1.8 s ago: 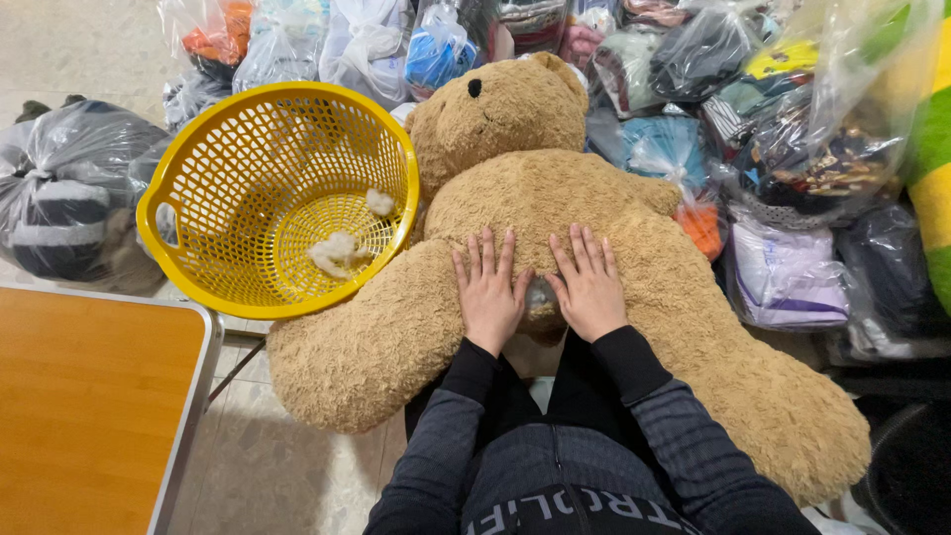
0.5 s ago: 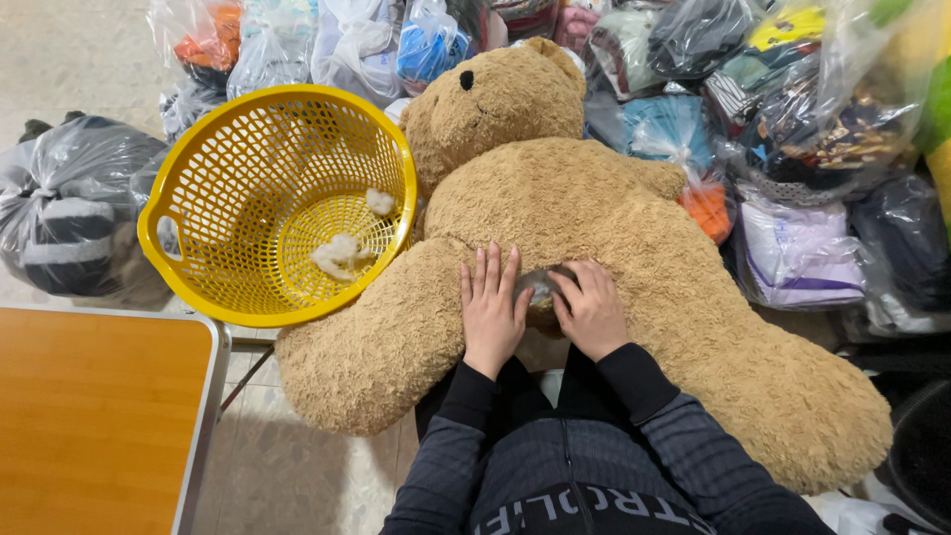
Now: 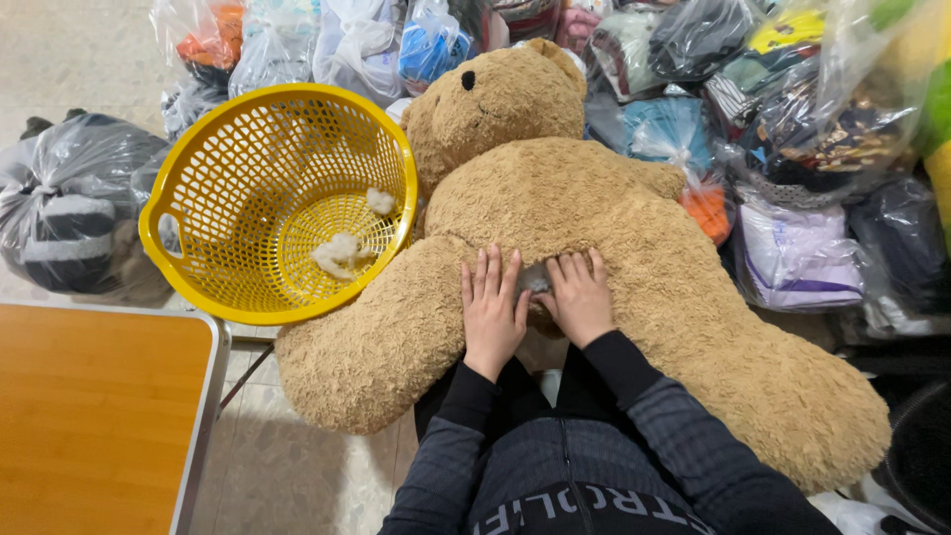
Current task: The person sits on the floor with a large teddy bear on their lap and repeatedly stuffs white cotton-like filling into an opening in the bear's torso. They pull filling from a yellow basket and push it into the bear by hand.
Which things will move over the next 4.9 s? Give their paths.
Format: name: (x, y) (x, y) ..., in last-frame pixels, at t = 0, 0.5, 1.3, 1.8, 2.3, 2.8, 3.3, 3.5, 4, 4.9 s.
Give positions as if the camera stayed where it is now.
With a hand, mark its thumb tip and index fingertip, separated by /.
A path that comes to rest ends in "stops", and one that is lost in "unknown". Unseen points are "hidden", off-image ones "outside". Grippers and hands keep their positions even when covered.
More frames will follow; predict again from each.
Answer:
white stuffing clump: hidden hidden (532, 300) (564, 292) (529, 313) (548, 324) (485, 305) (458, 265) (325, 211) (345, 250)
left hand: (525, 292)/(514, 254) (526, 308)/(531, 273) (530, 343)/(539, 320) (552, 309)/(563, 280) (526, 335)/(540, 312) (529, 339)/(545, 317) (467, 309)/(466, 287) (437, 260)/(430, 241) (343, 231)/(287, 193) (543, 290)/(550, 256)
right hand: (539, 297)/(552, 260) (549, 289)/(545, 282) (567, 318)/(561, 278) (578, 320)/(569, 296) (562, 294)/(547, 266) (571, 333)/(561, 316) (494, 328)/(480, 305) (463, 286)/(448, 255) (358, 221)/(330, 183) (568, 285)/(568, 265)

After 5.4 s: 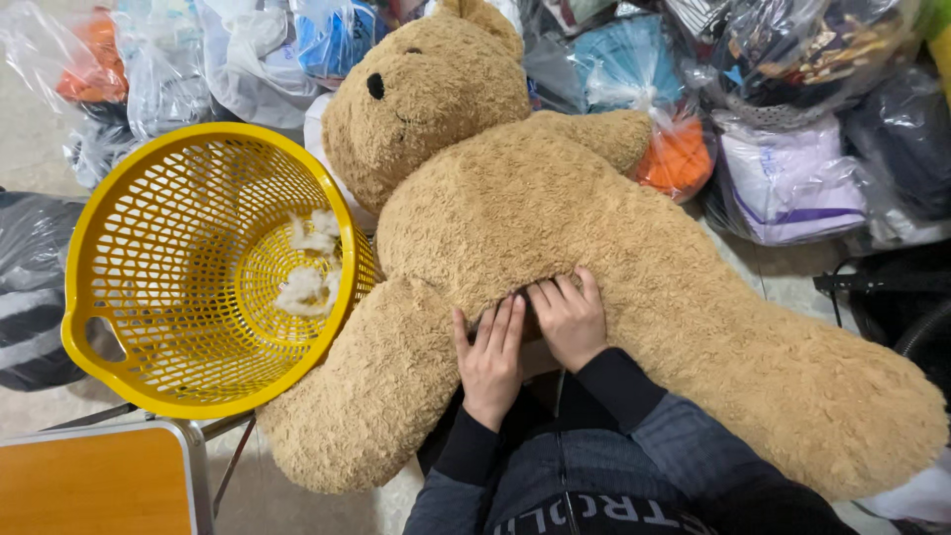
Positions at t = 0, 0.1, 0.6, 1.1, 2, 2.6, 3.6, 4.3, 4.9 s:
large tan teddy bear: (520, 233) (518, 233) (513, 234) (513, 235) (521, 234) (513, 232) (494, 263) (483, 256) (479, 257)
white stuffing clump: hidden hidden (543, 302) (528, 309) (535, 320) (507, 312) (519, 345) (489, 257) (283, 274)
left hand: (509, 332)/(517, 298) (513, 330)/(518, 297) (518, 320)/(522, 298) (498, 354)/(511, 337) (510, 318)/(510, 300) (505, 353)/(518, 340) (492, 386)/(494, 370) (480, 295)/(458, 241) (257, 316)/(224, 281)
right hand: (535, 298)/(533, 284) (538, 292)/(534, 286) (556, 338)/(535, 328) (548, 348)/(536, 333) (553, 359)/(550, 347) (523, 324)/(510, 301) (547, 379)/(527, 374) (511, 278)/(472, 235) (311, 274)/(242, 270)

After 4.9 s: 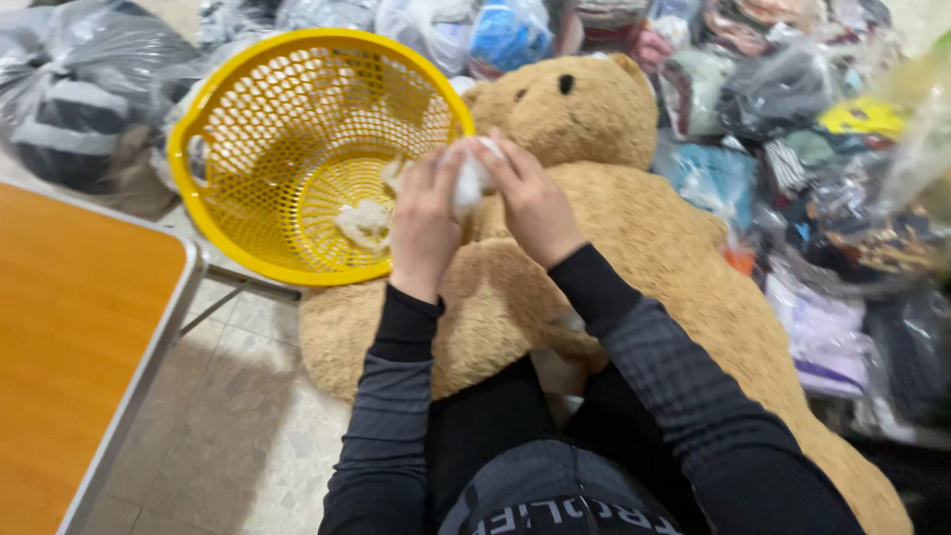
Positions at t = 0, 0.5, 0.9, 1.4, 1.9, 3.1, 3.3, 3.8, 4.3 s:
large tan teddy bear: (594, 256) (594, 256) (594, 256) (623, 252) stops
white stuffing clump: (470, 175) (373, 244) (373, 244) (373, 244) (373, 244) (373, 244) (373, 244) hidden hidden
white stuffing clump: hidden hidden hidden hidden hidden (625, 356) (625, 358) (515, 258) (383, 202)
left hand: (444, 193)/(458, 147) (354, 202)/(303, 154) (440, 209)/(417, 165) (585, 322)/(605, 295) (579, 336)/(597, 305) (622, 349)/(627, 342) (605, 351)/(627, 339) (481, 269)/(501, 243) (374, 206)/(329, 167)
right hand: (509, 184)/(478, 146) (387, 191)/(359, 140) (482, 201)/(464, 145) (629, 326)/(637, 301) (584, 317)/(604, 297) (620, 360)/(637, 334) (636, 357)/(639, 345) (534, 269)/(539, 249) (423, 206)/(400, 166)

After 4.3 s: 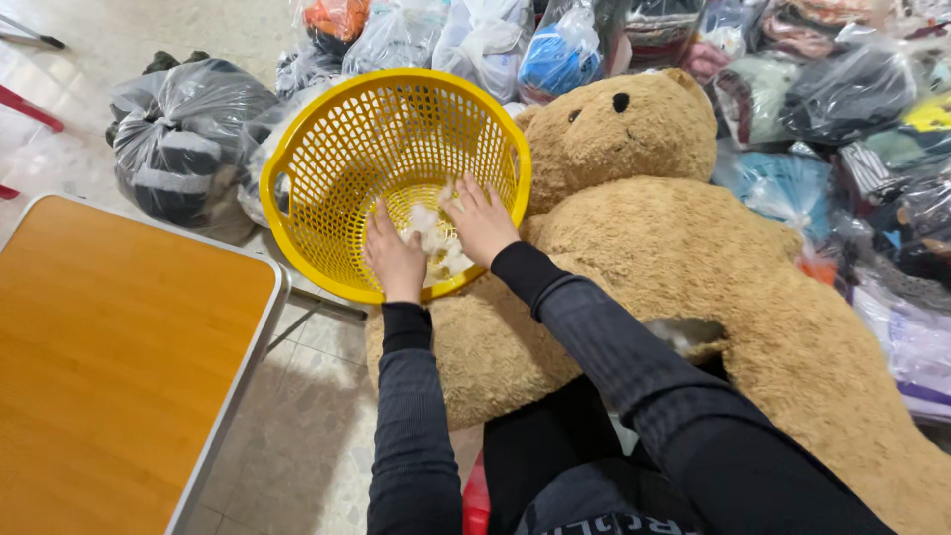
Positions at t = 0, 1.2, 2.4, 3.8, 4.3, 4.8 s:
large tan teddy bear: (661, 270) (668, 249) (647, 205) (651, 231) (650, 234) (660, 238)
white stuffing clump: hidden hidden (649, 238) (673, 278) (655, 289) (663, 305)
left hand: (418, 234)/(376, 201) (636, 344)/(650, 325) (624, 193)/(613, 193) (681, 307)/(688, 263) (651, 276)/(678, 269) (667, 312)/(696, 304)
right hand: (464, 232)/(441, 196) (664, 329)/(676, 301) (643, 264)/(656, 204) (706, 281)/(696, 269) (699, 284)/(693, 265) (732, 327)/(723, 313)

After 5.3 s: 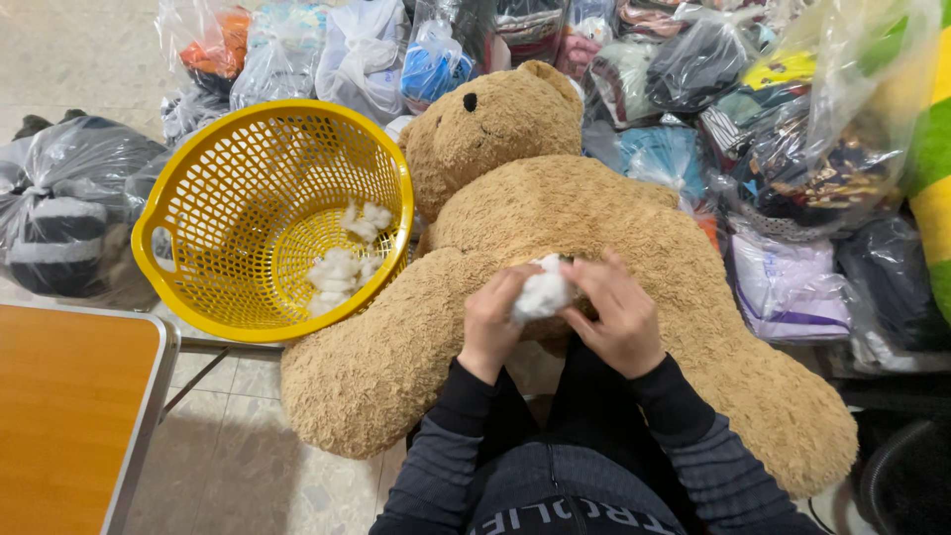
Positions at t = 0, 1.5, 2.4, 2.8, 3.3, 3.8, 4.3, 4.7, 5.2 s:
large tan teddy bear: (550, 230) (550, 230) (551, 227) (544, 234) (536, 194) (536, 198) (538, 214) stops
white stuffing clump: (542, 291) (339, 276) (339, 276) (339, 276) hidden hidden hidden hidden hidden
white stuffing clump: hidden hidden hidden hidden (521, 243) (509, 248) (521, 263) (535, 268) (518, 274)
left hand: (536, 286)/(538, 269) (296, 267)/(256, 249) (521, 269)/(523, 243) (516, 238)/(510, 235) (496, 208)/(505, 186) (502, 209)/(505, 192) (511, 235)/(509, 213) (506, 279)/(525, 255) (502, 280)/(513, 271)
right hand: (559, 301)/(562, 269) (342, 248)/(339, 241) (569, 268)/(568, 253) (552, 270)/(547, 244) (535, 202)/(518, 189) (532, 245)/(512, 226) (557, 259)/(543, 260) (562, 257)/(548, 255) (537, 266)/(529, 250)

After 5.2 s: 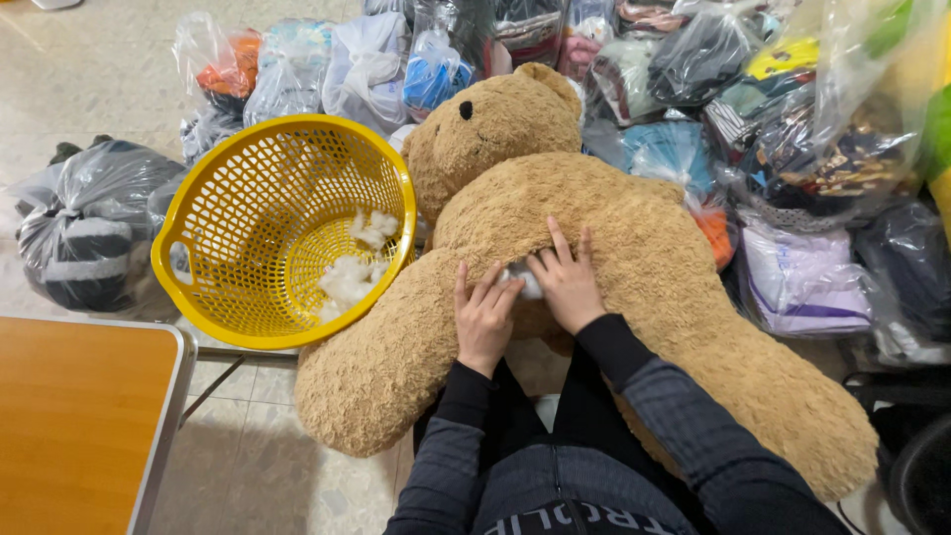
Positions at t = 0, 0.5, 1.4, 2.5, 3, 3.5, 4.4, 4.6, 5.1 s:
white stuffing clump: (525, 282) (542, 297) (544, 314) (520, 323) (485, 324) (398, 279) (342, 270) stops
left hand: (507, 290)/(518, 280) (508, 300)/(523, 292) (525, 311)/(539, 294) (509, 331)/(511, 305) (466, 329)/(469, 311) (383, 306)/(351, 276) (377, 294)/(367, 277) (440, 307)/(442, 290) (505, 310)/(523, 289)
right hand: (544, 274)/(535, 258) (552, 298)/(548, 291) (555, 339)/(544, 287) (536, 349)/(552, 272) (513, 315)/(496, 296) (426, 283)/(412, 265) (414, 302)/(405, 280) (499, 298)/(497, 285) (547, 306)/(551, 297)

